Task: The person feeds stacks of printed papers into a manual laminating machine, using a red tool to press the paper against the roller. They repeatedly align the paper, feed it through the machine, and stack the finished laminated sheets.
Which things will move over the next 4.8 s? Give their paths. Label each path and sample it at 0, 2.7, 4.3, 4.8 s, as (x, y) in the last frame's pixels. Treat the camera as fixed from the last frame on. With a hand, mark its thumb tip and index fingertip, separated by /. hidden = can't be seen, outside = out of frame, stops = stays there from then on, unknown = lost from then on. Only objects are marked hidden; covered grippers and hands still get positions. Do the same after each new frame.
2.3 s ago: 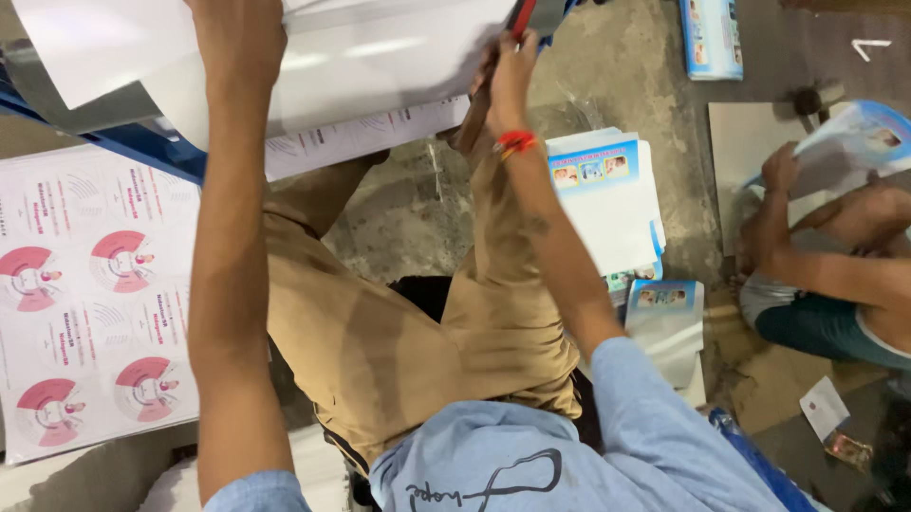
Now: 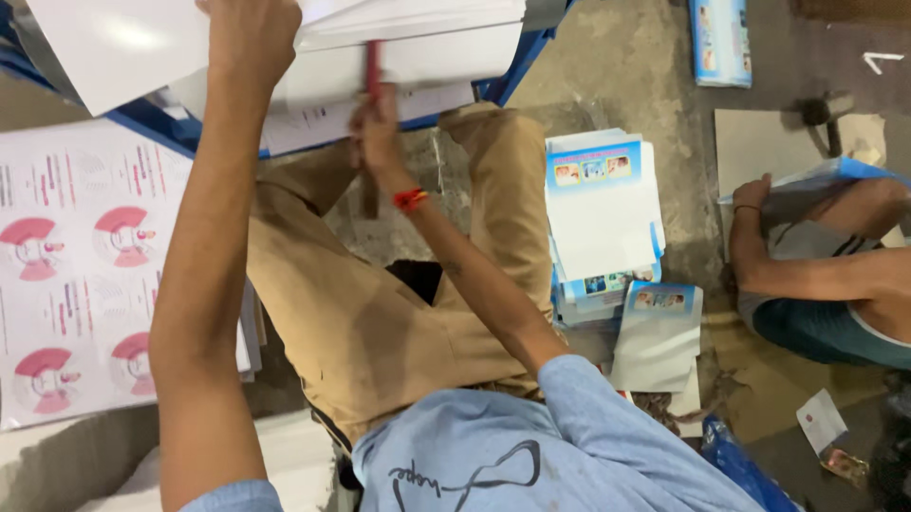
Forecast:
red-bladed tool with brown handle: (372, 121) hidden (456, 88) (455, 141)
left hand: (265, 21)/(269, 21) (286, 10)/outside unknown
right hand: (365, 102)/(361, 99) (556, 15)/(558, 20) (469, 89)/(458, 70) (478, 176)/(460, 159)

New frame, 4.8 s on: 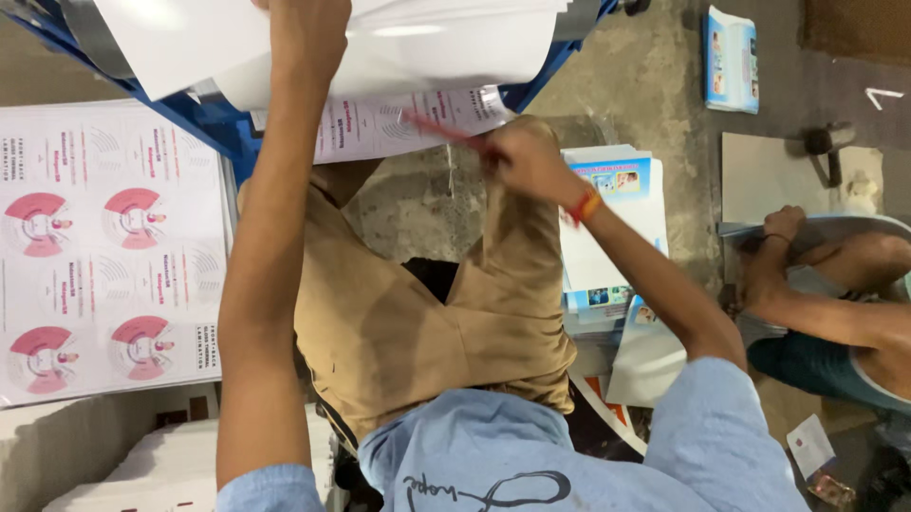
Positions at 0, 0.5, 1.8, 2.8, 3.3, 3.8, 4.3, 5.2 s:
red-bladed tool with brown handle: (477, 145) (445, 332) stops
bunch of glossy pink-printed sheets: hidden (269, 37) (416, 127) (375, 96) (333, 128) (330, 136) (301, 35) (348, 53)
right hand: (492, 180)/(475, 160) (512, 228)/(497, 212) (601, 238)/(587, 218) (432, 250)/(420, 245) (514, 139)/(514, 129) (550, 56)/(573, 45) outside outside

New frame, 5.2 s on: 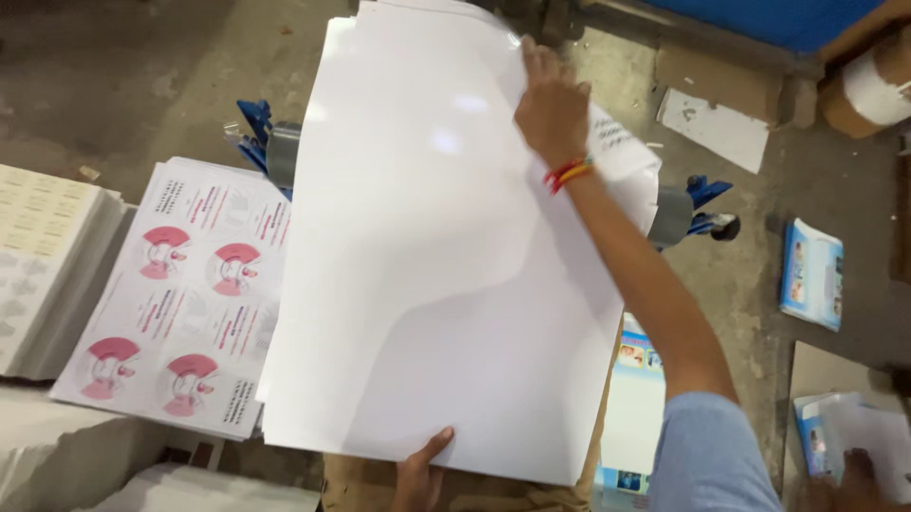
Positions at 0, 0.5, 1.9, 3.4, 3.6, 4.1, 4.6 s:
bunch of glossy pink-printed sheets: (455, 256) (441, 194) (486, 282) (544, 167) (495, 232) (528, 232) (525, 245)
left hand: (448, 435)/(437, 414) (402, 306)/(394, 271) (156, 265)/(116, 227) (162, 166)/(133, 130) (234, 205)/(239, 188) (254, 263)/(299, 268) (344, 243)/(336, 240)
right hand: (532, 101)/(528, 45) (635, 190)/(642, 139) (744, 370)/(744, 368) outside outside/(848, 306) (755, 350)/(725, 318) (694, 304)/(695, 289)

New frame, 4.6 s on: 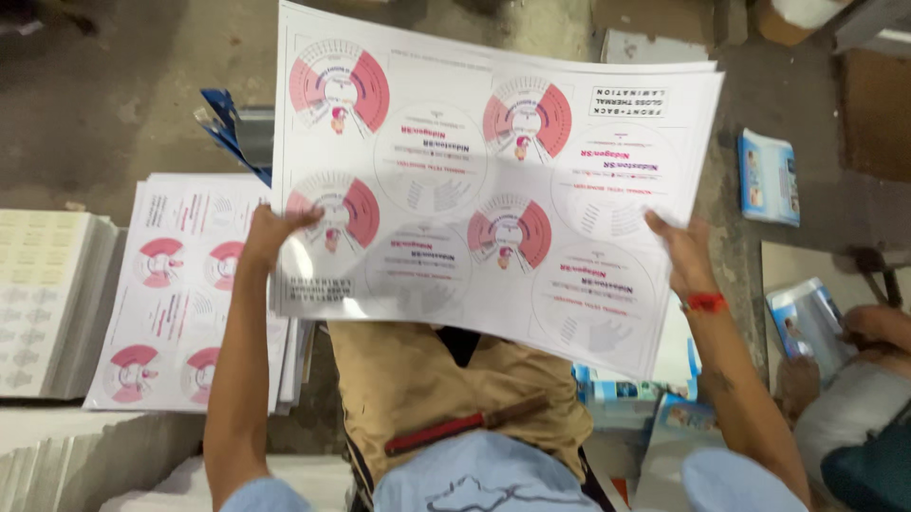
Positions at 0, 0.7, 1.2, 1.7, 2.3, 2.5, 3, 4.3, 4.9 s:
red-bladed tool with brown handle: (467, 422) (467, 422) (467, 422) (467, 422) (467, 422) (467, 422) (467, 422) (504, 293) (538, 185)
bunch of glossy pink-printed sheets: (484, 192) (444, 175) (443, 141) (461, 139) (74, 319) (143, 310) (190, 303) (207, 305) (207, 305)
roll of laminated sheets on gray roller: (441, 145) (441, 145) (441, 145) (441, 145) (441, 145) (441, 145) (441, 145) (416, 152) (419, 154)
left hand: (316, 219)/(310, 219) (280, 274)/(280, 264) (325, 289)/(315, 273) (351, 299)/(344, 292) (201, 370)/(188, 376) (209, 390)/(197, 408) (232, 376)/(219, 396) (373, 91)/(356, 93) (394, 134)/(379, 100)
right hand: (646, 219)/(647, 206) (644, 245)/(659, 219) (621, 262)/(628, 248) (628, 256)/(655, 248) (154, 270)/(127, 245) (239, 300)/(231, 294) (455, 309)/(452, 307) (524, 314)/(511, 333) (549, 171)/(519, 189)

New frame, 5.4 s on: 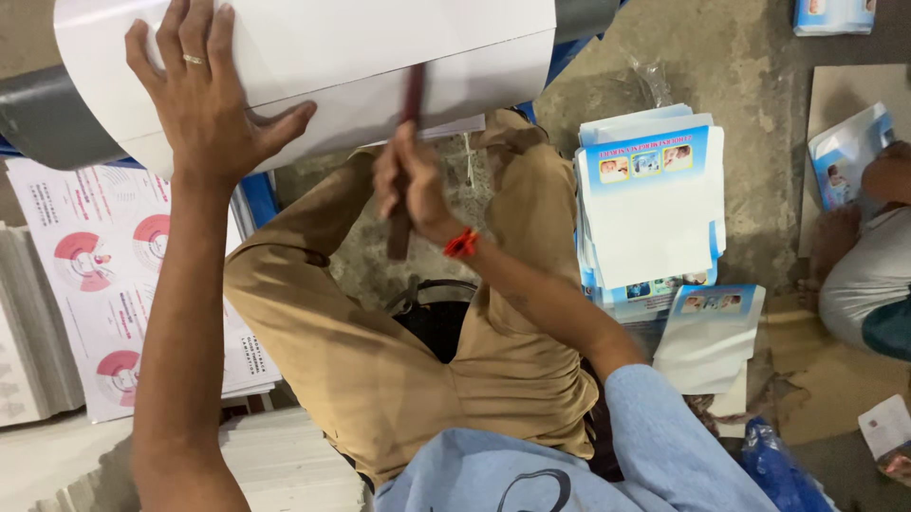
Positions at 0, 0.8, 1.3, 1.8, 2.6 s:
red-bladed tool with brown handle: (407, 156) (521, 78) (516, 83) (460, 108) (422, 145)
bunch of glossy white-backed sheets: (306, 36) outside (291, 6) (253, 5) (288, 17)
left hand: (303, 109)/(224, 15) outside (253, 53)/outside (170, 47)/outside (235, 78)/(226, 37)
right hand: (413, 131)/(391, 171) (517, 66)/(506, 74) (518, 62)/(495, 72) (466, 112)/(441, 118) (428, 133)/(410, 148)

